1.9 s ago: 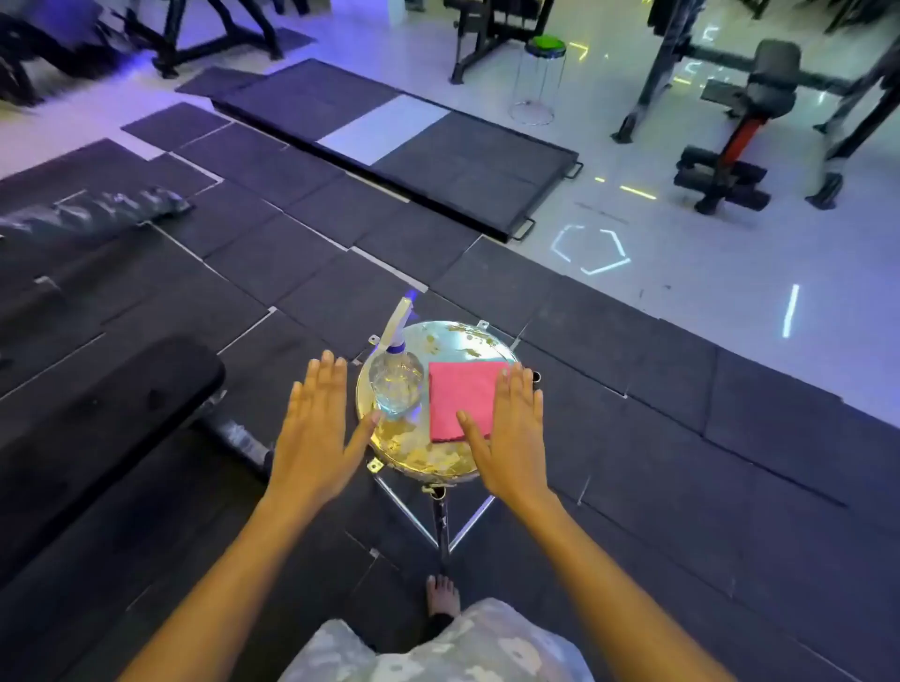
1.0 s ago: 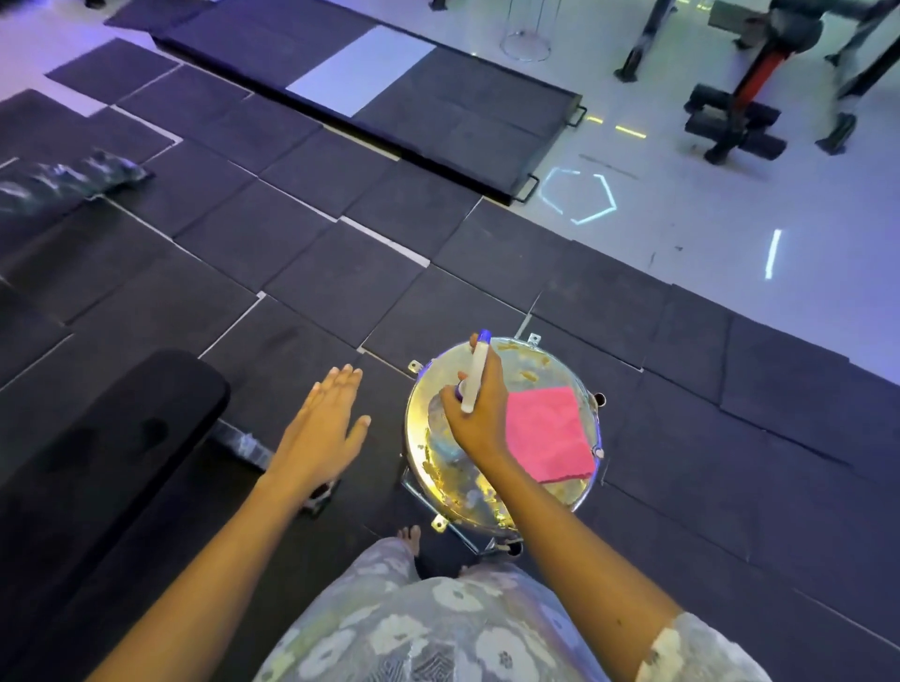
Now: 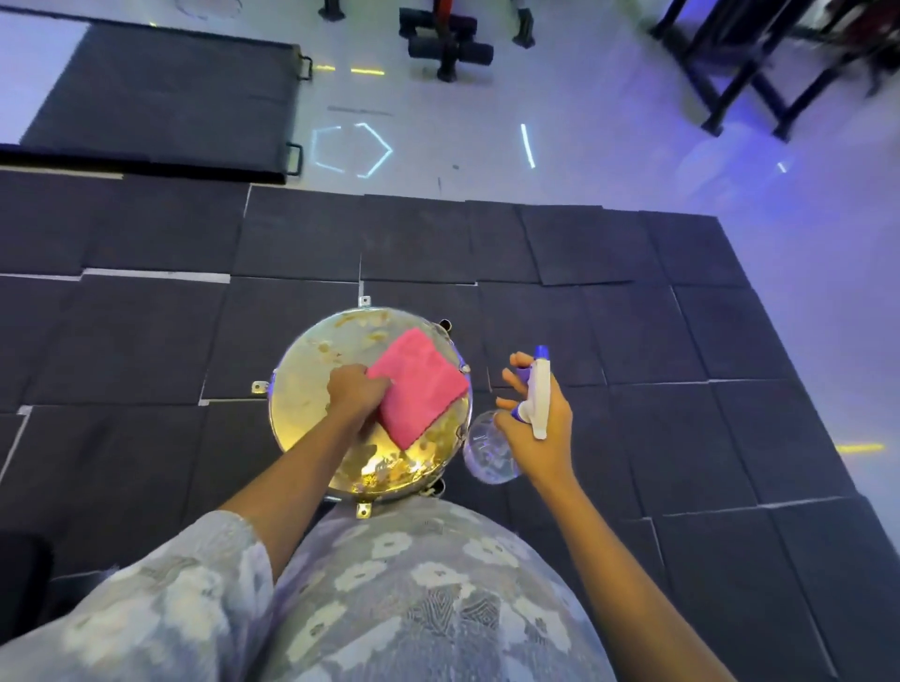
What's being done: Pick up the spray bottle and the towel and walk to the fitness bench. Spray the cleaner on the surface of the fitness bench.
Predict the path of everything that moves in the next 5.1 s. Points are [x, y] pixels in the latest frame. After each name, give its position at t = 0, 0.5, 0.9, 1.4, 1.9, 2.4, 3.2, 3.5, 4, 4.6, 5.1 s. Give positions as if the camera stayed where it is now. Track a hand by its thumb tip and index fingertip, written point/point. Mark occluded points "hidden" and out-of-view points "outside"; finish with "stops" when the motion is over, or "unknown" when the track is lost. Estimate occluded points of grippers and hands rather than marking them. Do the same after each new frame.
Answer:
clear spray bottle with white and blue trigger: [512, 422] [466, 425] [261, 621] outside outside outside outside outside outside outside outside
pink towel: [416, 387] [331, 415] outside outside outside outside outside stops
left hand: [388, 381]/[380, 388] [316, 427]/[320, 409] outside outside outside outside outside outside outside outside outside
right hand: [504, 415]/[527, 358] [448, 409]/[433, 355] [227, 624]/[169, 561] outside outside outside outside outside outside outside outside

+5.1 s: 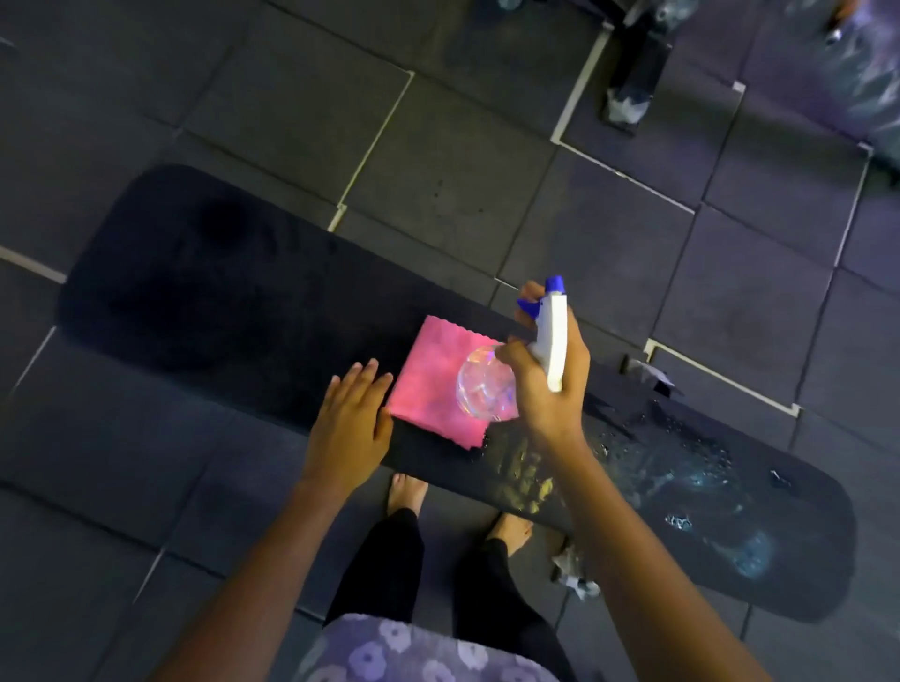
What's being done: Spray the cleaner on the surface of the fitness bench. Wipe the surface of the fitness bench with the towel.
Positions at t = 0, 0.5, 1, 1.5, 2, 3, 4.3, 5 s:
clear spray bottle with white and blue trigger: [513, 361] [402, 264] [396, 271] [382, 275] [382, 275] [382, 275] hidden hidden
pink towel: [444, 381] [444, 381] [444, 381] [465, 371] [656, 417] [671, 458] [759, 470] [840, 530]
left hand: [380, 410]/[385, 375] [366, 395]/[366, 359] [377, 420]/[376, 388] [398, 425]/[406, 392] [528, 439]/[537, 407] [595, 448]/[596, 414] [699, 478]/[703, 447] [702, 501]/[704, 461]
right hand: [509, 355]/[522, 295] [391, 253]/[394, 207] [376, 307]/[409, 254] [479, 412]/[454, 384] [631, 466]/[634, 417] [642, 448]/[664, 416] [743, 467]/[760, 441] [826, 529]/[846, 505]

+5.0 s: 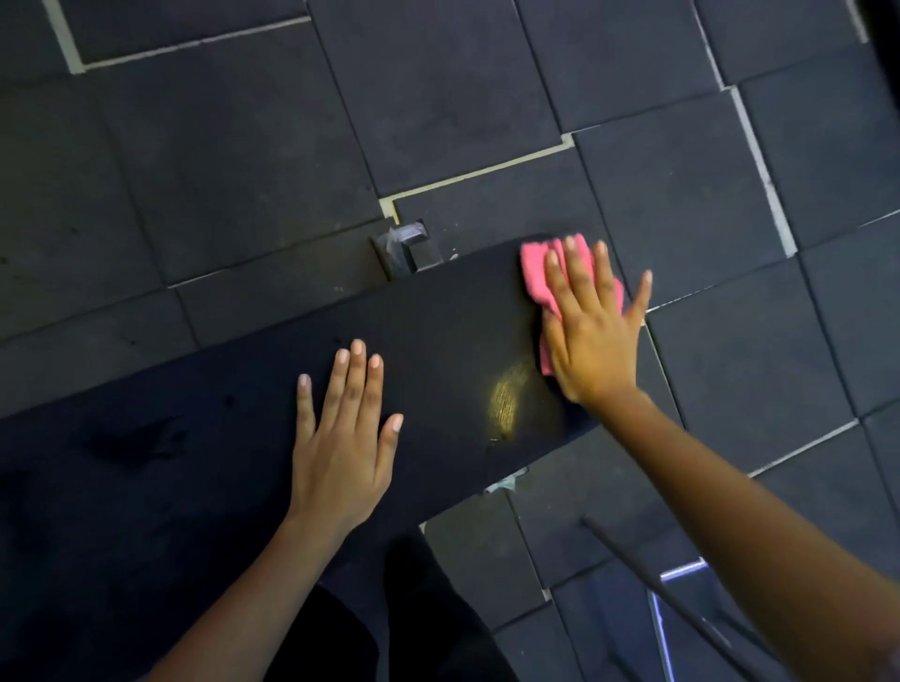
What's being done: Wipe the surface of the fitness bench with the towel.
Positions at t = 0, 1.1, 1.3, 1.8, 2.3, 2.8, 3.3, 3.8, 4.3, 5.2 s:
pink towel: [568, 293] [572, 376] [513, 428] [393, 471] [351, 491] [435, 388] [323, 430] [334, 352] [346, 356] [336, 383]
left hand: [392, 414]/[368, 361] [355, 456]/[331, 401] [311, 465]/[286, 407] [231, 529]/[211, 467] [232, 534]/[214, 469] [234, 531]/[212, 468] [235, 530]/[217, 468] [221, 508]/[209, 450] [203, 476]/[216, 453] [316, 430]/[314, 426]
right hand: [554, 305]/[558, 255] [540, 373]/[564, 329] [473, 432]/[494, 384] [353, 489]/[363, 432] [330, 506]/[332, 443] [427, 385]/[457, 340] [301, 413]/[291, 367] [308, 357]/[296, 300] [404, 329]/[411, 329] [376, 397]/[417, 382]

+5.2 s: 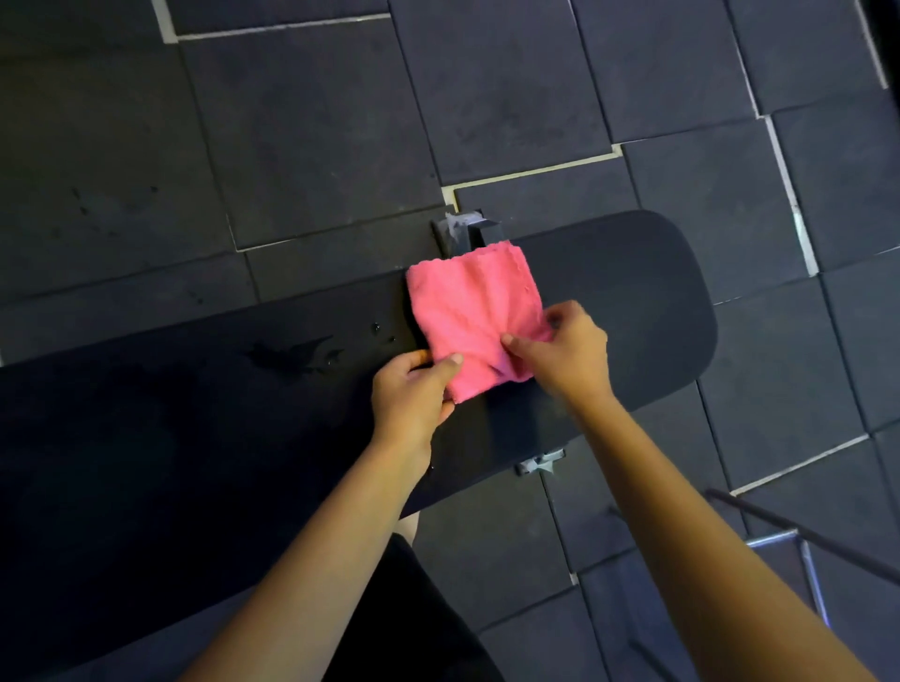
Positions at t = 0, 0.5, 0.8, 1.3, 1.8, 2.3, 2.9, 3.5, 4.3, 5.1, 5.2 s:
pink towel: [478, 318] [426, 314] [428, 316] [389, 321] [333, 327] [356, 312] [395, 395] [404, 465] [311, 508] [323, 468] [282, 480]
left hand: [460, 358]/[454, 355] [394, 368]/[377, 356] [306, 401]/[279, 350] [281, 424]/[234, 376] [253, 432]/[205, 391] [252, 434]/[202, 390] [250, 440]/[199, 394] [259, 469]/[220, 416] [211, 576]/[165, 518] [177, 530]/[143, 471] [178, 526]/[148, 466]
right hand: [501, 339]/[534, 330] [499, 330]/[526, 299] [341, 343]/[395, 256] [352, 324]/[348, 272] [272, 340]/[265, 283] [313, 314]/[315, 259] [370, 414]/[364, 358] [386, 502]/[381, 436] [270, 562]/[280, 488] [280, 513]/[293, 442] [269, 542]/[261, 473]

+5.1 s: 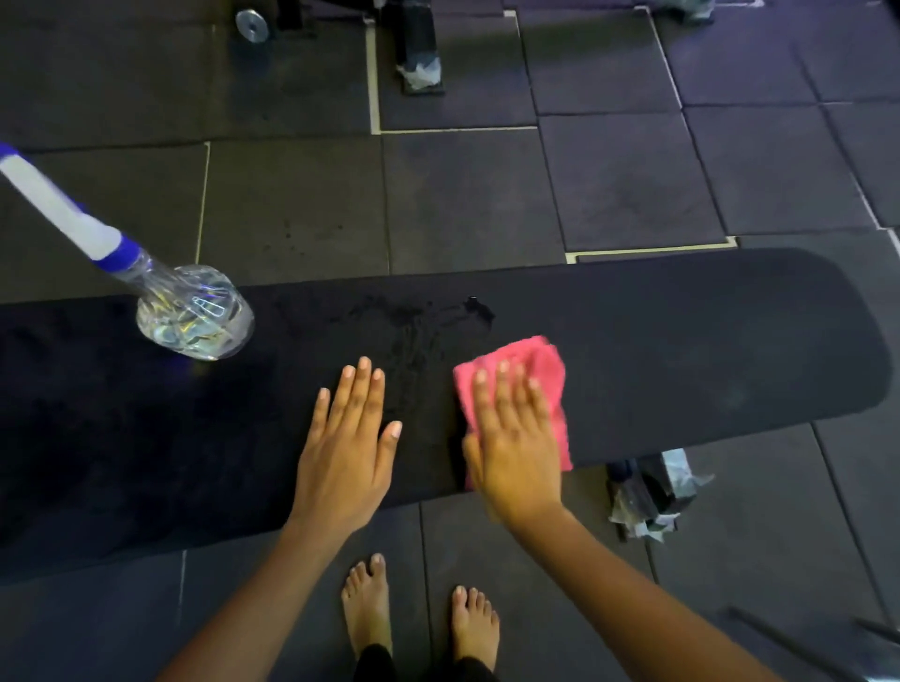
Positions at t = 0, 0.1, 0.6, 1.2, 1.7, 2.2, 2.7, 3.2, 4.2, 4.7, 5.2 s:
pink towel: [513, 401] [474, 407] [492, 341] [440, 313] [412, 320] [411, 327] [421, 374] [414, 435] [370, 462] [356, 390] [342, 318]
left hand: [392, 424]/[372, 373] [395, 419]/[377, 370] [389, 397]/[377, 353] [377, 391]/[362, 340] [361, 386]/[340, 343] [340, 392]/[314, 351] [340, 420]/[315, 373] [318, 460]/[302, 409] [293, 476]/[297, 427] [289, 441]/[288, 393] [295, 422]/[292, 378]
right hand: [474, 431]/[487, 378] [458, 457]/[454, 401] [450, 353]/[469, 301] [407, 332]/[412, 278] [394, 335]/[387, 283] [391, 351]/[389, 296] [404, 410]/[396, 353] [396, 490]/[386, 434] [349, 508]/[336, 448] [336, 419]/[313, 363] [320, 338]/[307, 285]

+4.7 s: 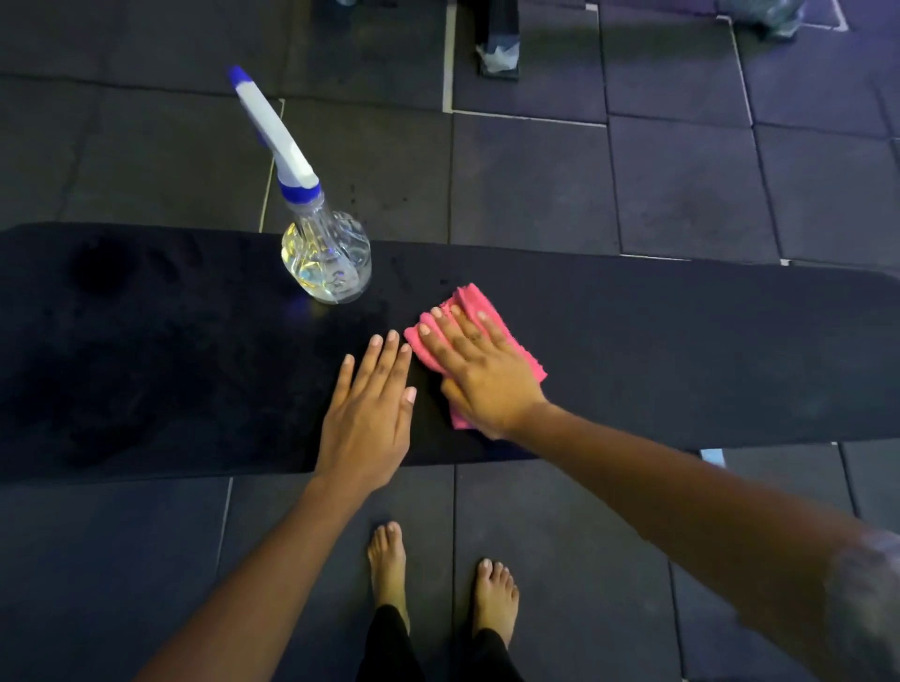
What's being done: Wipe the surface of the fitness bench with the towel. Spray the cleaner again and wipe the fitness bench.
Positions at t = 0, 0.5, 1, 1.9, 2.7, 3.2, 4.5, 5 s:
clear spray bottle with white and blue trigger: [315, 232] [315, 232] [315, 232] [315, 232] [310, 221] [348, 253] [277, 499] [420, 489]
pink towel: [472, 349] [462, 282] [443, 275] [498, 313] [480, 322] stops
left hand: [408, 387]/[401, 344] [410, 371]/[403, 332] [407, 374]/[402, 337] [404, 389]/[395, 347] [303, 392]/[290, 345] [268, 356]/[257, 311] [130, 465]/[112, 430] [318, 406]/[308, 363]
right hand: [442, 375]/[427, 320] [430, 297]/[423, 246] [411, 291]/[403, 242] [444, 350]/[460, 288] [244, 229]/[273, 132] [305, 223]/[259, 154] [190, 446]/[187, 437] [374, 461]/[348, 440]

